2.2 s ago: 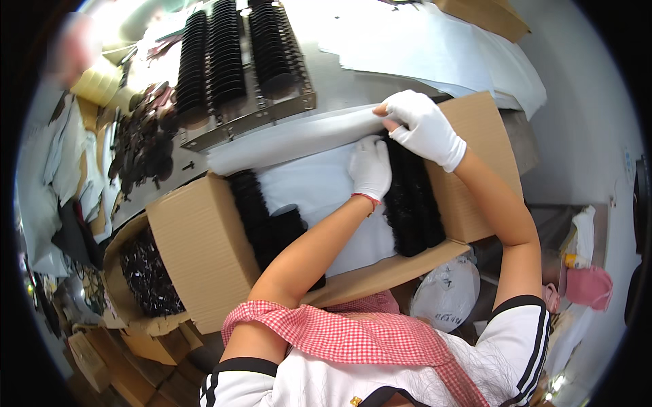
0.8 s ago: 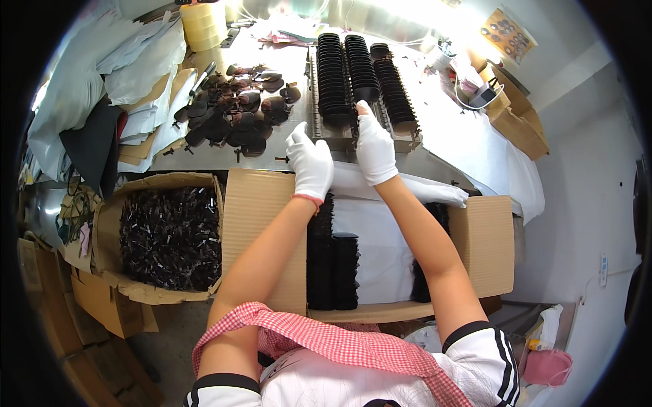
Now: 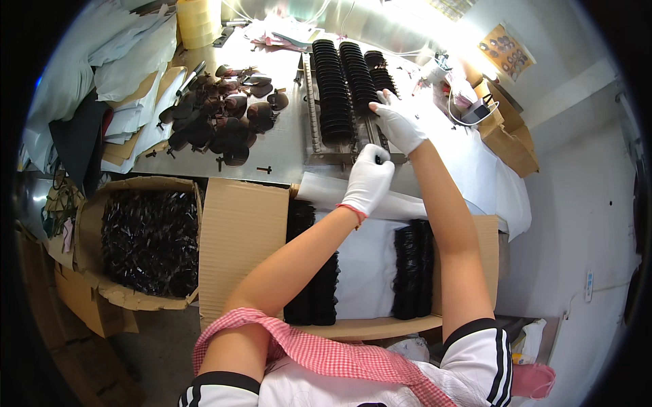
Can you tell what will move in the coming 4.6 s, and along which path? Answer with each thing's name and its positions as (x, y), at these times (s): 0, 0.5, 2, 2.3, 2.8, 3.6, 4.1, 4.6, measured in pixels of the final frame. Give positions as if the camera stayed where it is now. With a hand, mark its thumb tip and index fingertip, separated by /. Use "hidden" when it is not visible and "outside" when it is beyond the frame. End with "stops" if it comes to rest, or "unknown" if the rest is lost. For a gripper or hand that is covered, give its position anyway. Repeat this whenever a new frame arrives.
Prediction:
stack of dark lenses: (358, 81) (352, 81) (373, 166) (373, 150) (371, 171) (342, 140) (291, 111) (296, 141)
left hand: (387, 163)/(384, 157) (371, 178)/(371, 164) (377, 176)/(374, 160) (366, 130)/(358, 122) (379, 176)/(370, 162) (364, 136)/(348, 120) (294, 107)/(282, 104) (271, 112)/(279, 111)
right hand: (372, 106)/(381, 91) (353, 117)/(354, 91) (356, 87)/(345, 70) (378, 145)/(363, 118) (342, 71)/(340, 63) (356, 79)/(347, 66) (313, 116)/(302, 103) (296, 123)/(283, 101)

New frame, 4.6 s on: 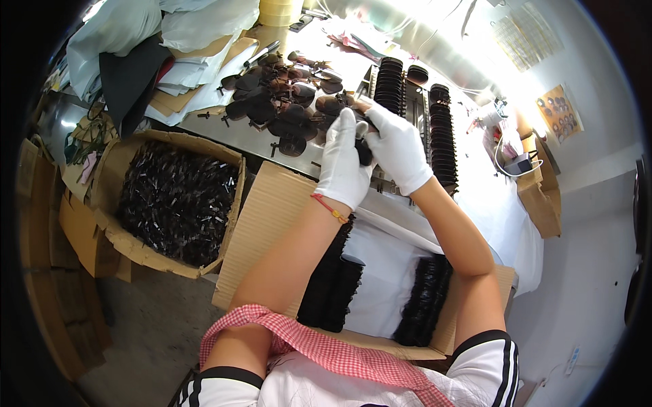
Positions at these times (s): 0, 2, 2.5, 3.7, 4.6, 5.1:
stack of dark lenses: (362, 148) (429, 257) (423, 260) (432, 259) stops
stack of dark lenses: (389, 90) (389, 90) (389, 90) (382, 103) (381, 99) (404, 187)
left hand: (346, 113)/(351, 114) (417, 248)/(418, 240) (420, 266)/(417, 246) (384, 164)/(368, 137) (376, 135)/(371, 102) (379, 130)/(374, 121)
right hand: (367, 131)/(360, 105) (439, 260)/(443, 249) (429, 265)/(434, 248) (397, 189)/(395, 178) (396, 194)/(408, 174) (396, 192)/(401, 176)

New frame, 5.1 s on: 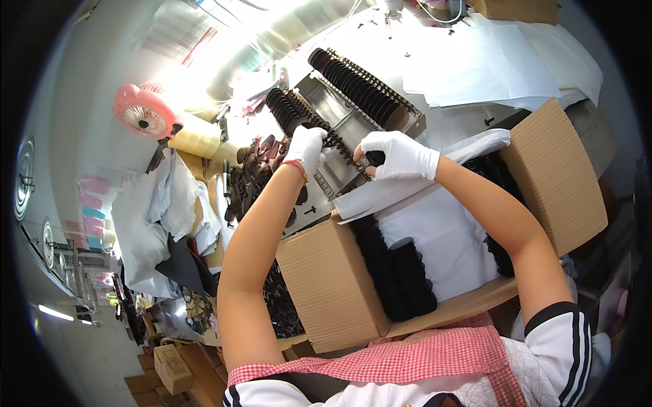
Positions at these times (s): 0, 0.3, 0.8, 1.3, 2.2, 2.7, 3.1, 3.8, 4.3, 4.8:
stack of dark lenses: (374, 158) (346, 166) (367, 162) (368, 145) (361, 155) (359, 151) (369, 162) (395, 172) (427, 129) (428, 142)
left hand: (322, 138)/(316, 135) (324, 163)/(325, 160) (302, 128)/(279, 118) (298, 135)/(295, 129) (303, 110)/(296, 113) (308, 139)/(307, 132) (292, 97)/(280, 88) (371, 161)/(366, 151) (395, 114)/(378, 115) (371, 138)/(359, 128)
right hand: (368, 171)/(358, 157) (344, 192)/(334, 145) (365, 172)/(352, 155) (353, 169)/(347, 134) (358, 167)/(346, 145) (351, 162)/(340, 137) (364, 173)/(354, 153) (390, 178)/(382, 148) (420, 142)/(417, 120) (416, 155)/(420, 116)

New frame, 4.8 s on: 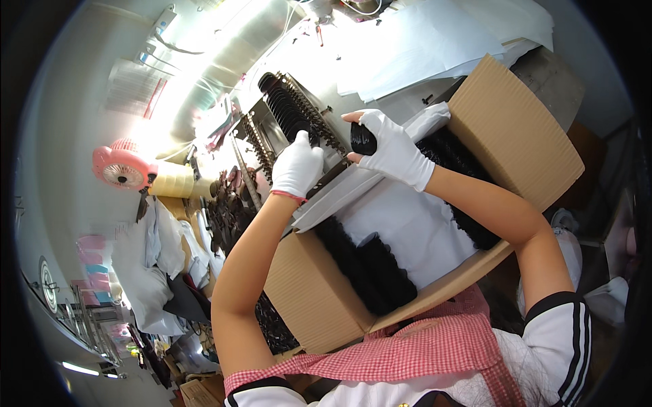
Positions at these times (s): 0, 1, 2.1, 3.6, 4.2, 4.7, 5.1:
stack of dark lenses: (363, 139) (372, 238) (366, 240) stops
stack of dark lenses: (286, 108) (287, 112) (287, 112) (306, 156) (302, 144) (289, 144) (293, 144)
left hand: (313, 149)/(303, 142) (380, 224)/(376, 207) (310, 181)/(312, 167) (293, 109)/(264, 89) (276, 112)/(266, 103) (291, 141)/(293, 130) (266, 108)/(260, 103)
right hand: (354, 154)/(347, 117) (376, 253)/(358, 203) (342, 190)/(326, 184) (307, 164)/(289, 152) (298, 160)/(289, 134) (285, 162)/(282, 120) (290, 160)/(283, 136)

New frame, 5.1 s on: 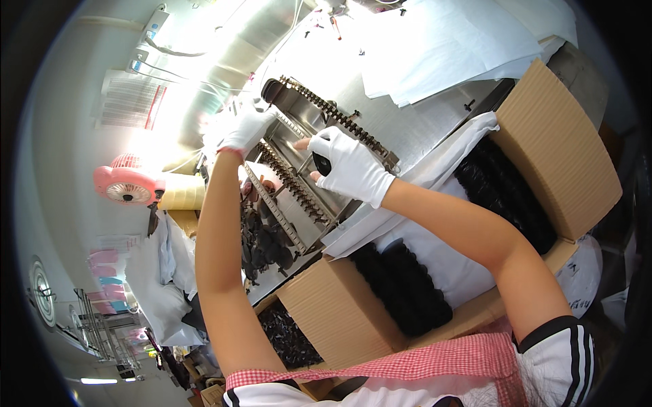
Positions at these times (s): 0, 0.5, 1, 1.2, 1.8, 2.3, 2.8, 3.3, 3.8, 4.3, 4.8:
slotted metal lens rack: (311, 168) (311, 168) (311, 168) (311, 168) (311, 168) (311, 168) (311, 168) (301, 165) (226, 239) (214, 325) (245, 344)
stack of dark lenses: (321, 164) (323, 159) (334, 212) (361, 250) (396, 242) (389, 248) (394, 247) (390, 252) stops
left hand: (281, 115)/(274, 108) (285, 94)/(280, 90) (349, 200)/(331, 178) (373, 242)/(372, 218) (413, 242)/(402, 231) (390, 233)/(391, 225) (391, 228)/(387, 227) (405, 248)/(386, 228) (275, 242)/(204, 258) (232, 333)/(191, 328) (250, 350)/(218, 341)
right hand: (315, 177)/(305, 150) (312, 170)/(312, 143) (337, 232)/(310, 178) (387, 212)/(352, 165) (349, 99)/(342, 94) (367, 84)/(359, 77) (399, 236)/(402, 230) (360, 190)/(351, 176) (257, 287)/(272, 203) (289, 278)/(306, 281) (284, 304)/(292, 304)

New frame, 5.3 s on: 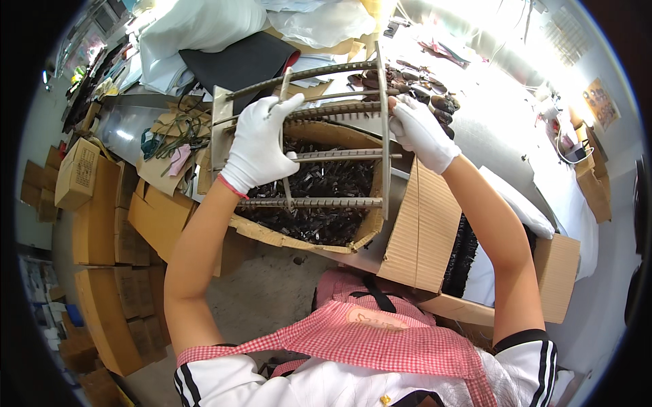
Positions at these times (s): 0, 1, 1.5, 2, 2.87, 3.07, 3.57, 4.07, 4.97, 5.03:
slotted metal lens rack: (304, 137) (431, 168) (527, 266) outside outside outside hidden hidden hidden hidden
slotted metal lens rack: hidden hidden hidden hidden outside outside outside (590, 274) (550, 144) (530, 151)
left hand: (287, 151)/(297, 98) (379, 174)/(424, 114) (508, 262)/(560, 238) (485, 356)/(512, 381) (479, 292)/(507, 303) (480, 296)/(507, 307) (513, 343)/(530, 343) unknown
right hand: (396, 101)/(394, 114) (597, 298)/(593, 294) (548, 311)/(565, 298) outside outside outside outside (573, 283)/(577, 279) (584, 174)/(575, 152) (562, 180)/(555, 164)

